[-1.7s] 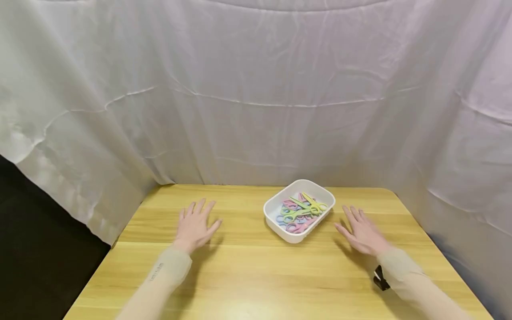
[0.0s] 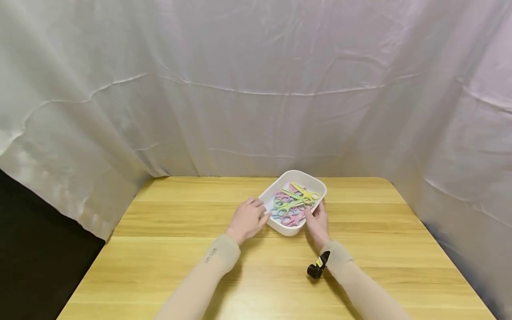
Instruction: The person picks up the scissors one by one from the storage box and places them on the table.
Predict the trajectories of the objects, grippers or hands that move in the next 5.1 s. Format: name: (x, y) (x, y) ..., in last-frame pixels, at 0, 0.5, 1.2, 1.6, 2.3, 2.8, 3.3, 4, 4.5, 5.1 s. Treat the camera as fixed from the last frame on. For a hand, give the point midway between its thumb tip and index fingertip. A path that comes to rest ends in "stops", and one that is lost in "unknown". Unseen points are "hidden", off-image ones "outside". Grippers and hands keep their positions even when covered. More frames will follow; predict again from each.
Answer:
white plastic storage box: (292, 204) (278, 207) (254, 216) (244, 221) (240, 225) (237, 228) stops
yellow scissors: (306, 193) (306, 193) (306, 193) (306, 193) (306, 193) (306, 193) (306, 193) (306, 193) (306, 193) (232, 206)
left hand: (269, 212) (255, 211) (234, 202) (225, 202) (222, 212) (218, 214) stops
right hand: (313, 202) (300, 204) (276, 211) (269, 214) (264, 216) (263, 217) (261, 208) (243, 198) (237, 199) (236, 206)

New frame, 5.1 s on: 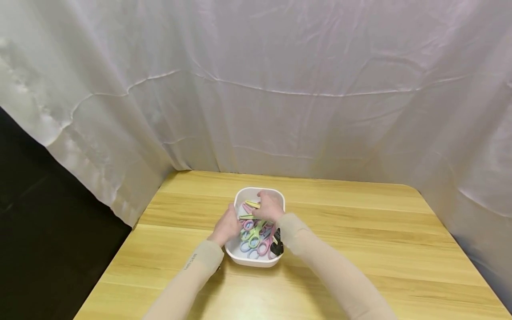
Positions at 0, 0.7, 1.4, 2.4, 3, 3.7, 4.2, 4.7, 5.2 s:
yellow scissors: (254, 204) (253, 207) (254, 209) (256, 208) (267, 200) (285, 211) (295, 214) (302, 217) (308, 218)
right hand: (256, 204) (257, 214) (256, 214) (256, 207) (263, 197) (279, 200) (288, 203) (299, 208) (305, 212)

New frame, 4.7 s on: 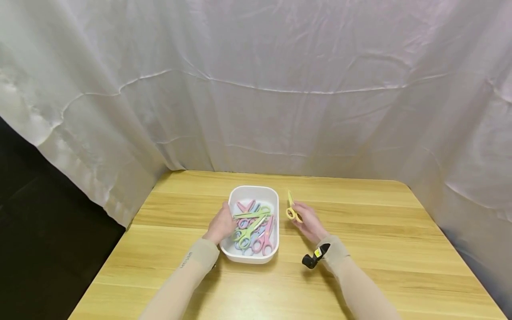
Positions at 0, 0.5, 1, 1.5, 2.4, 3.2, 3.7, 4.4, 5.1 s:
yellow scissors: (292, 209) (298, 211) (304, 211) (302, 212) stops
right hand: (293, 205) (298, 209) (306, 209) (303, 210) stops

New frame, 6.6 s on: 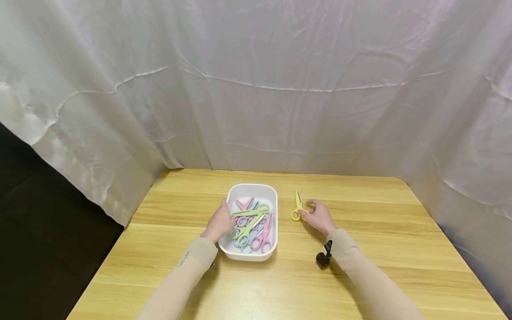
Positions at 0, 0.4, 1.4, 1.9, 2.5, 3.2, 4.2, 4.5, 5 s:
right hand: (304, 207) (305, 203) (260, 191) (248, 198) (249, 209) (251, 212) (254, 216) (253, 217) (254, 213)

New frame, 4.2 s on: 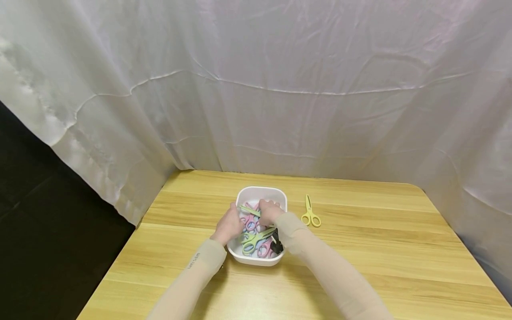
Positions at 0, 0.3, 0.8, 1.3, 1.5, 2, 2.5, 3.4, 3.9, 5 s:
light green scissors: (254, 212) (256, 211) (257, 208) (261, 202) (263, 200) (265, 202) (266, 200) (282, 198) (295, 199) (329, 204)
right hand: (263, 219) (262, 221) (263, 216) (262, 208) (263, 207) (264, 205) (266, 202) (281, 199) (290, 203) (326, 205)

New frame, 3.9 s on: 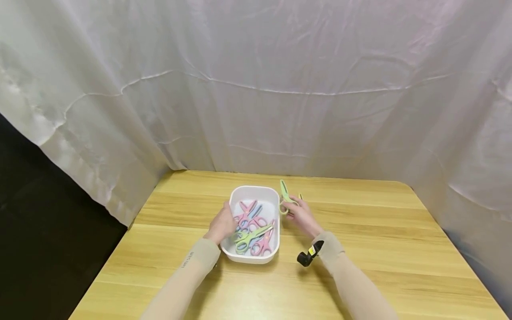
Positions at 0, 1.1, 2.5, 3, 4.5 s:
light green scissors: (286, 197) (320, 202) (327, 210) stops
right hand: (283, 202) (318, 204) (326, 210) (327, 215) (331, 219)

